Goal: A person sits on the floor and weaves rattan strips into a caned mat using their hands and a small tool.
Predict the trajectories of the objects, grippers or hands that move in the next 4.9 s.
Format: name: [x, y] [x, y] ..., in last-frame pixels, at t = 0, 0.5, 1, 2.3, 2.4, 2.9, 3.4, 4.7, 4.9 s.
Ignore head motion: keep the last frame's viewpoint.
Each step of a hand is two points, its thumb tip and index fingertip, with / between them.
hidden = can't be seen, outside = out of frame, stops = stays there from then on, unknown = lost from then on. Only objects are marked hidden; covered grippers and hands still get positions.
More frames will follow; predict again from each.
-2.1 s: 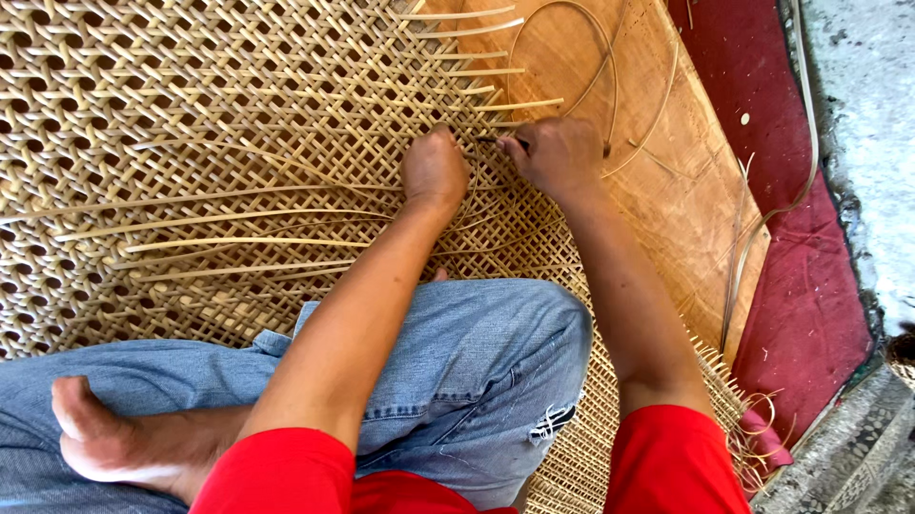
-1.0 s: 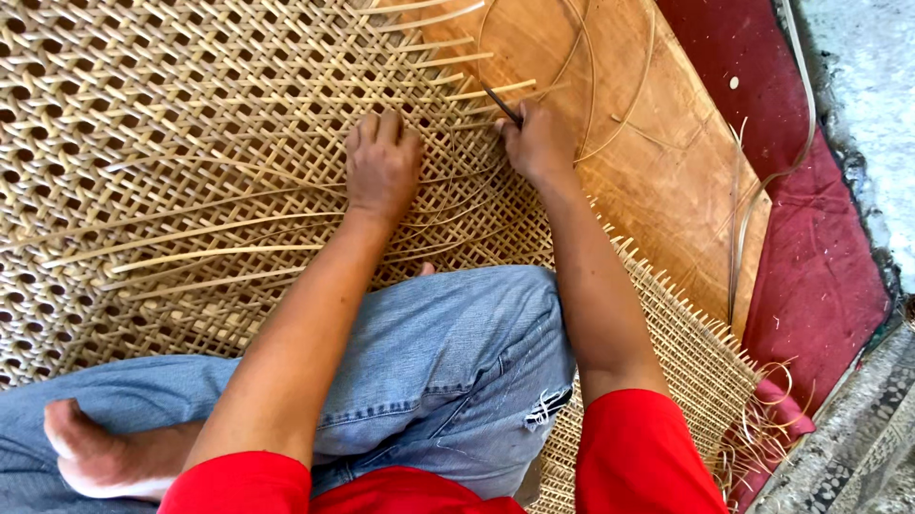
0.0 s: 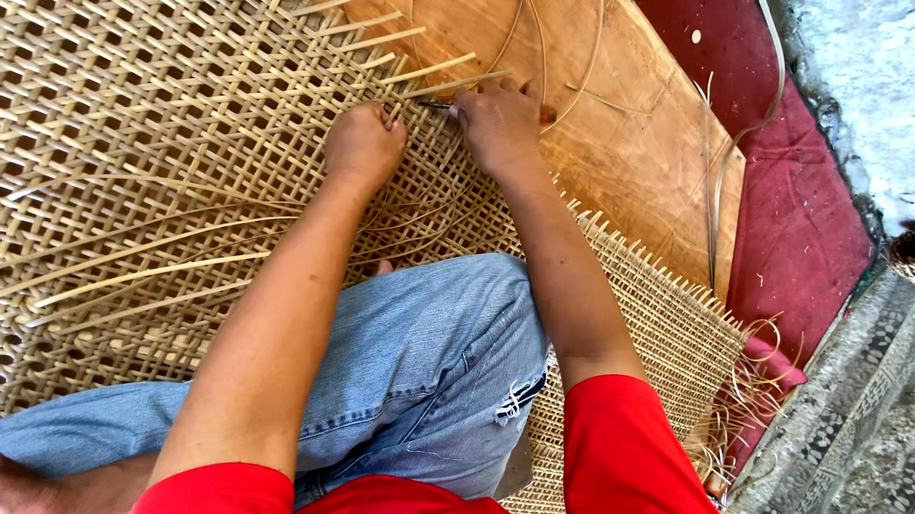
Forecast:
small red-handled weaving tool: [493, 110] [458, 86] [507, 56] [461, 98] [443, 110] [456, 109] [436, 98] [223, 145] [196, 142]
thin rattan strip: [443, 87] [407, 103] [420, 97] [414, 95] [447, 76] [438, 90] [446, 87] hidden hidden
left hand: [403, 124]/[391, 142] [400, 131]/[394, 142] [400, 127]/[392, 142] [413, 126]/[408, 127] [412, 125]/[407, 125] [402, 133]/[394, 118] [395, 155]/[397, 120] [241, 317]/[239, 284] [258, 339]/[249, 311]
right hand: [447, 108]/[458, 108] [408, 129]/[418, 126] [436, 96]/[451, 89] [444, 109]/[446, 96] [440, 119]/[434, 95] [431, 115]/[440, 120] [410, 111]/[416, 106] [252, 153]/[232, 140] [210, 164]/[201, 141]

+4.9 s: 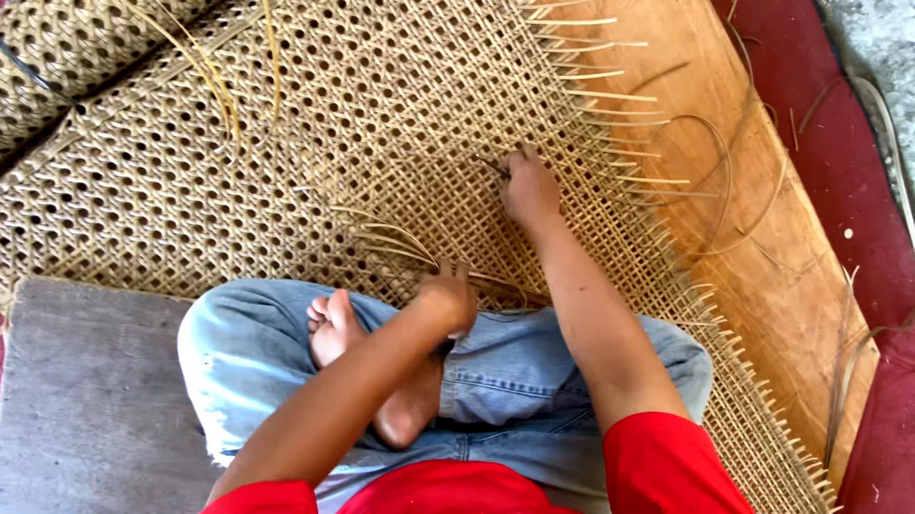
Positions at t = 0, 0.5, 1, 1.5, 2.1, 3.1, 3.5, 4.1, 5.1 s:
small red-handled weaving tool: [503, 171] [468, 156] [430, 166] [410, 152] [463, 131] [444, 208] [488, 313] [451, 246] [444, 165]
long thin rattan strip: hidden [413, 220] [413, 220] [390, 213] [408, 214] [417, 212] [494, 247] [419, 218] [387, 111]
left hand: [474, 309]/[465, 290] [449, 320]/[458, 311] [317, 291]/[342, 266] [296, 240]/[299, 212] [307, 235]/[304, 205] [324, 231]/[327, 209] [448, 251]/[453, 244] [411, 294]/[376, 254] [400, 172]/[395, 169]
right hand: [507, 186]/[502, 173] [488, 169]/[484, 170] [440, 181]/[425, 160] [423, 166]/[407, 143] [468, 147]/[461, 131] [441, 227]/[448, 209] [474, 306]/[477, 295] [437, 249]/[448, 244] [427, 166]/[442, 173]

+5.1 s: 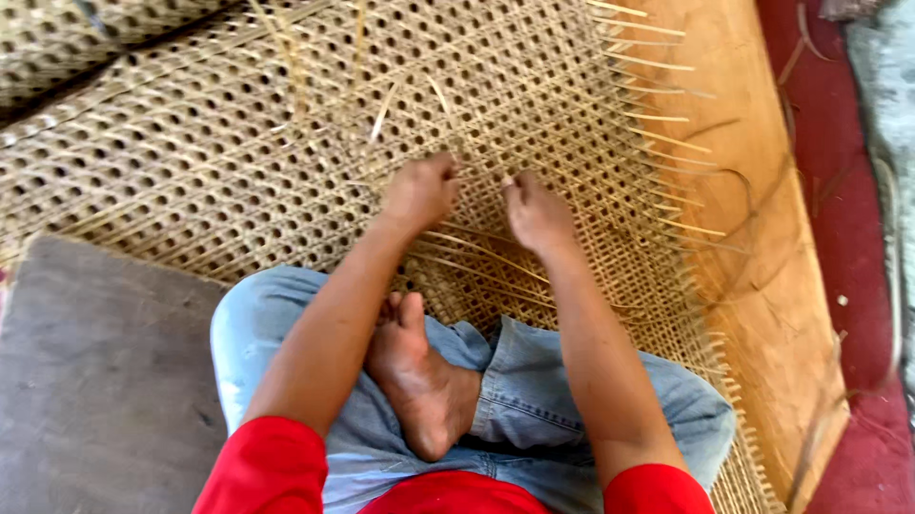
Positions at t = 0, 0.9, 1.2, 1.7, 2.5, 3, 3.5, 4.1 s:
small red-handled weaving tool: [516, 184] [535, 181] [553, 190] [533, 204] [503, 161] [563, 174] [522, 176] [598, 207]
long thin rattan strip: [446, 111] [445, 136] [476, 176] [468, 183] [468, 177] [488, 188] [507, 193] [514, 186]
left hand: [467, 182]/[460, 178] [441, 191]/[435, 196] [447, 192]/[446, 198] [461, 206]/[468, 181] [464, 190]/[463, 195] [467, 191]/[461, 197] [480, 187]/[477, 187] [443, 189]/[445, 184]
right hand: [502, 183]/[509, 190] [496, 183]/[497, 183] [507, 183]/[512, 185] [505, 201]/[509, 202] [486, 186]/[500, 190] [525, 179]/[523, 182] [514, 188]/[516, 169] [575, 211]/[581, 212]

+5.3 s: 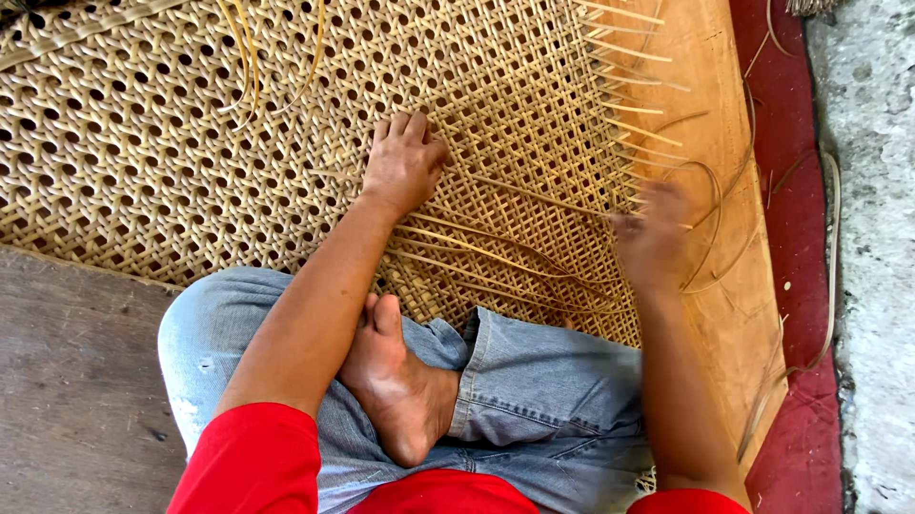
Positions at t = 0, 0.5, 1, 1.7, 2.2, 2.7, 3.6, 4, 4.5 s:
small red-handled weaving tool: [643, 214] [514, 184] [556, 239] [522, 191] [502, 179] [513, 175] [498, 187] [559, 204] [772, 266]
long thin rattan strip: [536, 196] [495, 183] [519, 223] [436, 161] [408, 169] [409, 162] [435, 159] [532, 192] [645, 228]
left hand: [440, 162]/[436, 160] [446, 154]/[443, 168] [513, 245]/[525, 218] [475, 212]/[466, 203] [457, 203]/[449, 199] [456, 201]/[447, 206] [462, 188]/[452, 189] [473, 219]/[467, 224] [525, 225]/[545, 193]
right hand: [619, 217]/[665, 191] [498, 197]/[507, 196] [540, 239]/[531, 234] [506, 206]/[505, 207] [477, 193]/[479, 194] [494, 168]/[507, 185] [487, 183]/[496, 169] [544, 210]/[548, 211] [744, 252]/[751, 258]

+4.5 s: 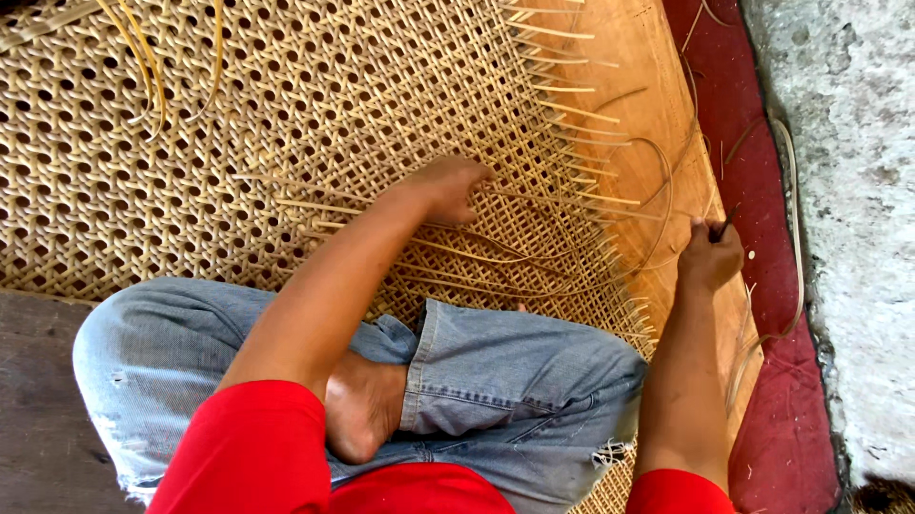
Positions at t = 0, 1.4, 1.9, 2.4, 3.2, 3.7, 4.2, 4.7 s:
small red-handled weaving tool: [718, 231] [462, 163] [510, 178] [478, 174] [657, 209] [477, 175] [534, 197] [510, 201]
long thin rattan strip: [586, 204] [382, 169] [390, 167] [407, 172] [554, 198] [405, 168] [404, 170] [436, 168]
left hand: [460, 211]/[478, 177] [408, 199]/[406, 207] [416, 199]/[407, 194] [424, 223]/[423, 227] [493, 229]/[470, 219] [438, 202]/[430, 200] [438, 209]/[432, 210] [453, 204]/[451, 206]
right hand: [691, 220]/[697, 225] [431, 190]/[462, 181] [472, 183]/[469, 176] [468, 185]/[473, 186] [627, 199]/[641, 203] [458, 192]/[469, 199] [492, 194]/[501, 200] [487, 197]/[500, 202]

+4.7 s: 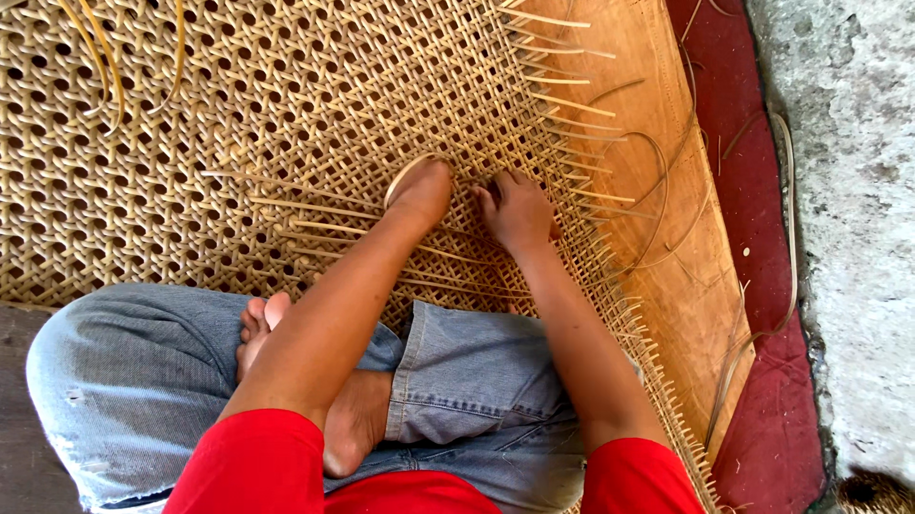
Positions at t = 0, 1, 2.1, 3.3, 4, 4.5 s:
small red-handled weaving tool: [500, 196] [670, 205] [548, 198] [730, 290] [544, 232] [570, 221]
long thin rattan strip: [422, 160] [573, 196] [567, 197] [576, 207] stops
left hand: [440, 198]/[439, 200] [509, 222]/[500, 201] [440, 204]/[429, 206] [469, 196]/[453, 171] [460, 190]/[458, 185] [480, 200]/[470, 174]
right hand: [476, 191]/[489, 196] [648, 202]/[655, 200] [496, 186]/[509, 191] [717, 284]/[718, 292] [528, 232]/[535, 232] [558, 225]/[557, 219]

